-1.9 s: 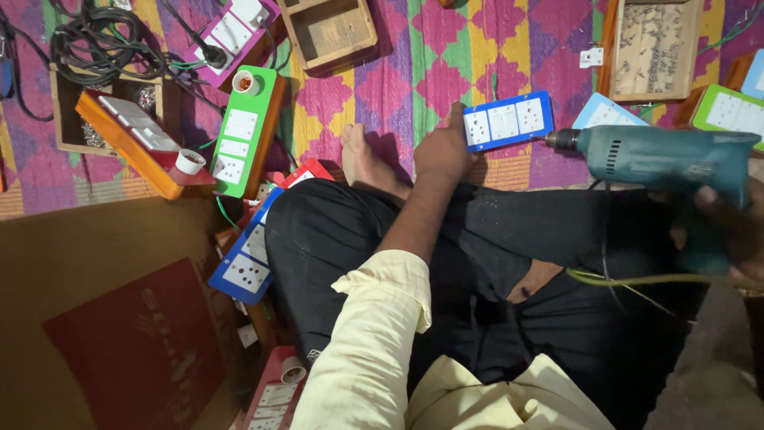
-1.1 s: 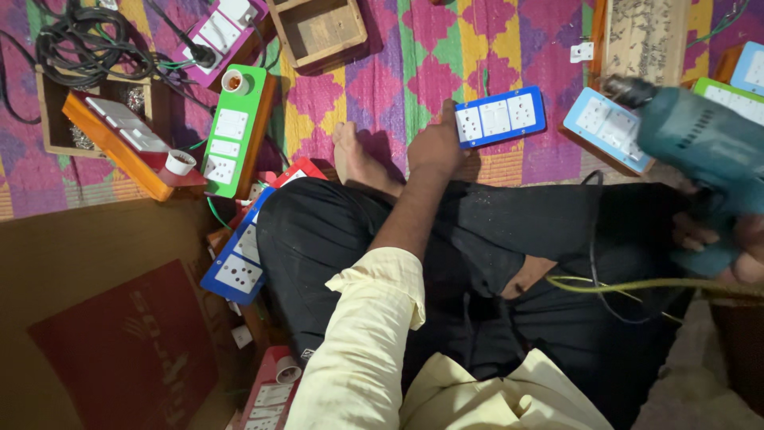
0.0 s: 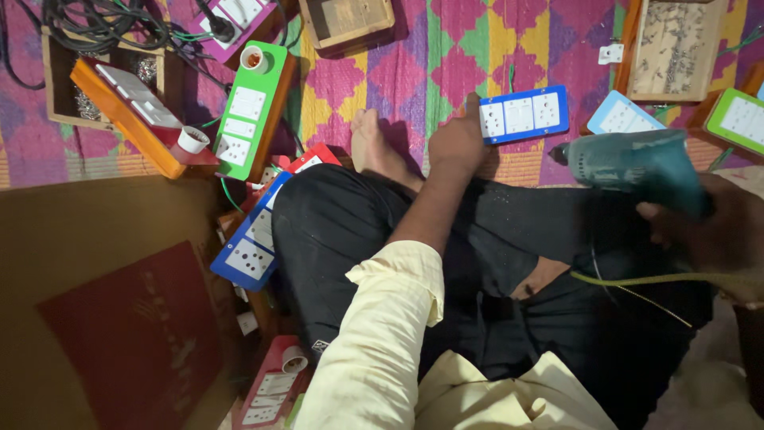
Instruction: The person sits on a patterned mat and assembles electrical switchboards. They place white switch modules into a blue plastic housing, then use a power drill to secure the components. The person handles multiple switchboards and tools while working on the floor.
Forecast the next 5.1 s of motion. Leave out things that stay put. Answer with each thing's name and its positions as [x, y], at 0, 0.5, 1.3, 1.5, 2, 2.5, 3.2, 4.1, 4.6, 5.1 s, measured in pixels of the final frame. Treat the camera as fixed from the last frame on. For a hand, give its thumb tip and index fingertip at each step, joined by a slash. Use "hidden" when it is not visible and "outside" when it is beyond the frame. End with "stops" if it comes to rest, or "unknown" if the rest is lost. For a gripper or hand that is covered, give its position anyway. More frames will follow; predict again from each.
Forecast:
teal power drill: [639, 167] [631, 162] [657, 169] [653, 169] [663, 164] [661, 165] [661, 165] [664, 144] [665, 145] [667, 139]
left hand: [480, 137]/[468, 93] [480, 142]/[468, 93] [486, 135]/[477, 92] [485, 134]/[476, 91] [484, 131]/[476, 92] [482, 134]/[477, 89] [479, 125]/[478, 89] stops
right hand: [639, 205]/[649, 201] [642, 208]/[646, 189] [657, 211]/[668, 207] [660, 218]/[676, 221] [676, 210]/[684, 212] [672, 207]/[681, 222] [665, 207]/[674, 208] [664, 186]/[674, 179] [668, 183]/[675, 178] [669, 182]/[675, 177]

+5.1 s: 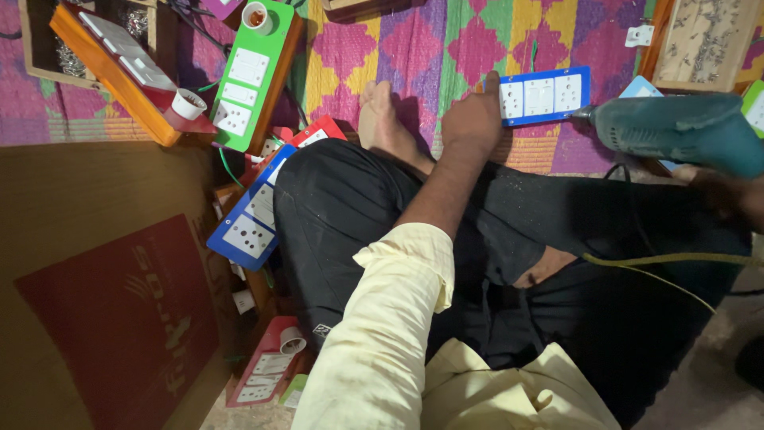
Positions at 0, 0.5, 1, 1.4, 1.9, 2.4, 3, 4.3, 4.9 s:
teal power drill: [674, 131] [684, 124] [673, 125] [690, 117] [640, 139] stops
right hand: [672, 175]/[678, 170] [678, 171]/[690, 175] [671, 172]/[690, 168] [683, 163]/[678, 141] [646, 180]/[654, 173] [637, 183]/[648, 175] [642, 181]/[654, 172] stops

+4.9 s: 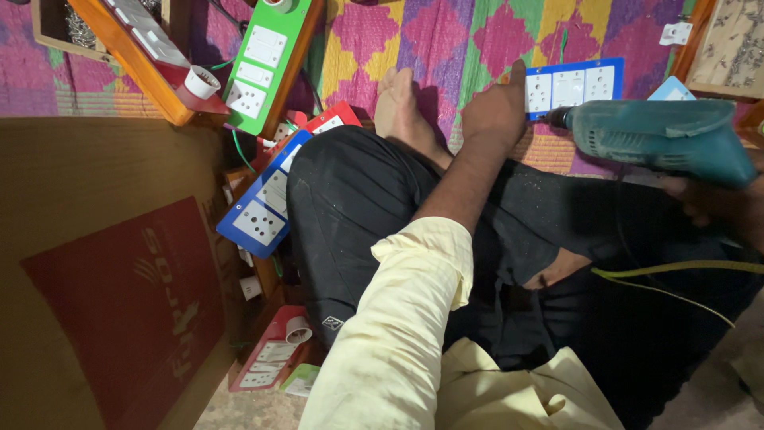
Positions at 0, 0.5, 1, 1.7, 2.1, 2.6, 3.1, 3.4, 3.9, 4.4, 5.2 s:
teal power drill: [660, 136] [655, 134] [664, 120] [669, 118] [691, 71] [685, 68] [686, 67] [687, 67] [680, 67] [682, 50] [682, 62]
left hand: [514, 101]/[518, 59] [514, 108]/[518, 59] [518, 100]/[522, 61] [521, 95]/[523, 62] [522, 100]/[525, 64] [525, 96]/[527, 64] [526, 96]/[529, 63] [528, 93]/[530, 62] [527, 98]/[529, 63] [531, 101]/[531, 74] [501, 92]/[502, 66]
right hand: [661, 185]/[670, 179] [655, 183]/[666, 177] [664, 173]/[691, 168] [670, 167]/[686, 168] [686, 120]/[690, 138] [680, 113]/[683, 134] [685, 114]/[688, 139] [688, 118]/[688, 124] [671, 114]/[674, 123] [674, 103]/[682, 112] [676, 94]/[663, 116]

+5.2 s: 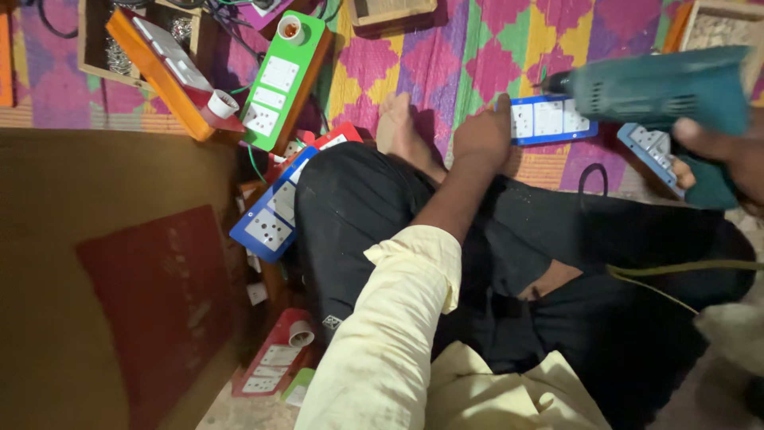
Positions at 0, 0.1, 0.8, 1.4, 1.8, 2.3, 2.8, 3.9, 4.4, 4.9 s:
teal power drill: [668, 96] [677, 110] [641, 154] [617, 173] [610, 169] [611, 163] [607, 162] [582, 147] [604, 137] [607, 136]
dark blue switchboard: [549, 119] [533, 124] [481, 146] [481, 146] [481, 146] [481, 146] [481, 146] [499, 138] [505, 138] [507, 138]
left hand: [500, 122]/[501, 98] [484, 121]/[483, 104] [435, 116]/[443, 77] [462, 78]/[460, 80] [444, 126]/[441, 120] [459, 138]/[452, 127] [460, 128]/[474, 113] [467, 170]/[479, 121] [483, 170]/[505, 120] [490, 173]/[509, 119]
right hand: [664, 125]/[655, 145] [687, 148]/[659, 159] [677, 209]/[617, 203] [657, 219]/[593, 214] [648, 211]/[587, 209] [651, 201]/[593, 202] [646, 200]/[588, 202] [579, 192]/[598, 196] [604, 173]/[628, 197] [611, 172]/[635, 204]

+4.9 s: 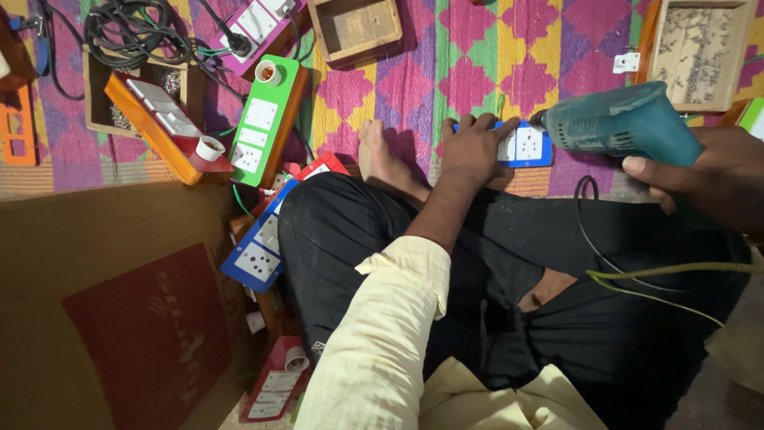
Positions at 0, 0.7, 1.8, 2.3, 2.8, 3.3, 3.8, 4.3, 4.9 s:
teal power drill: [623, 127] [624, 125] [636, 99] [653, 78] [525, 86] [505, 83] [520, 73] stops
dark blue switchboard: [504, 145] [506, 144] [514, 137] [486, 135] [401, 101] [380, 89] [194, 135] [213, 147] [216, 176]
light blue switchboard: [641, 146] [641, 146] [641, 146] [641, 146] [641, 146] [641, 146] [599, 129] [549, 126] [455, 121]
left hand: [503, 175]/[517, 119] [505, 176]/[518, 120] [508, 162]/[527, 113] [464, 165]/[468, 119] [393, 142]/[365, 82] [370, 129]/[344, 67] [222, 171]/[158, 131] [250, 166]/[186, 133] [378, 113]/[369, 79]
right hand: [629, 164]/[661, 195] [626, 166]/[662, 189] [650, 127]/[679, 150] [676, 92]/[615, 103] [507, 87]/[484, 115] [470, 118]/[489, 119] [592, 153]/[629, 116] unknown

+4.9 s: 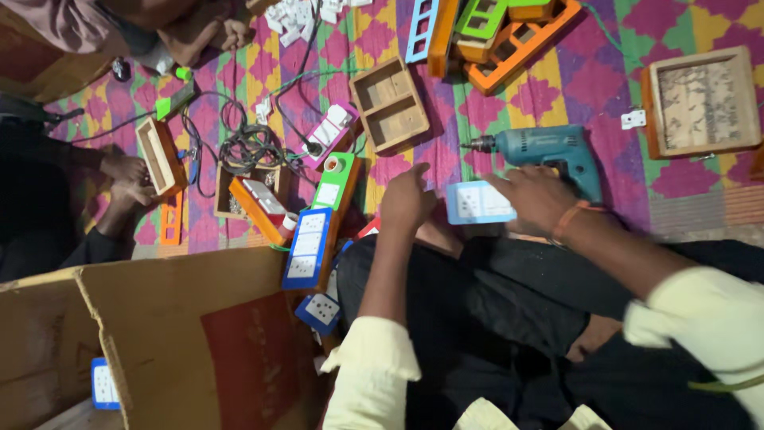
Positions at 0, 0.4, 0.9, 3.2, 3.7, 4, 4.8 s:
light blue switchboard: [489, 201] [501, 210] [521, 213] [523, 220] hidden hidden [533, 210]
left hand: [436, 193]/[426, 166] [461, 227]/[457, 193] [486, 239]/[475, 204] [501, 240]/[483, 224] [441, 249]/[429, 235] [481, 238]/[463, 224] [488, 241]/[474, 200]
right hand: [513, 223]/[493, 172] [535, 238]/[520, 181] [566, 241]/[559, 187] [574, 235]/[569, 193] unknown

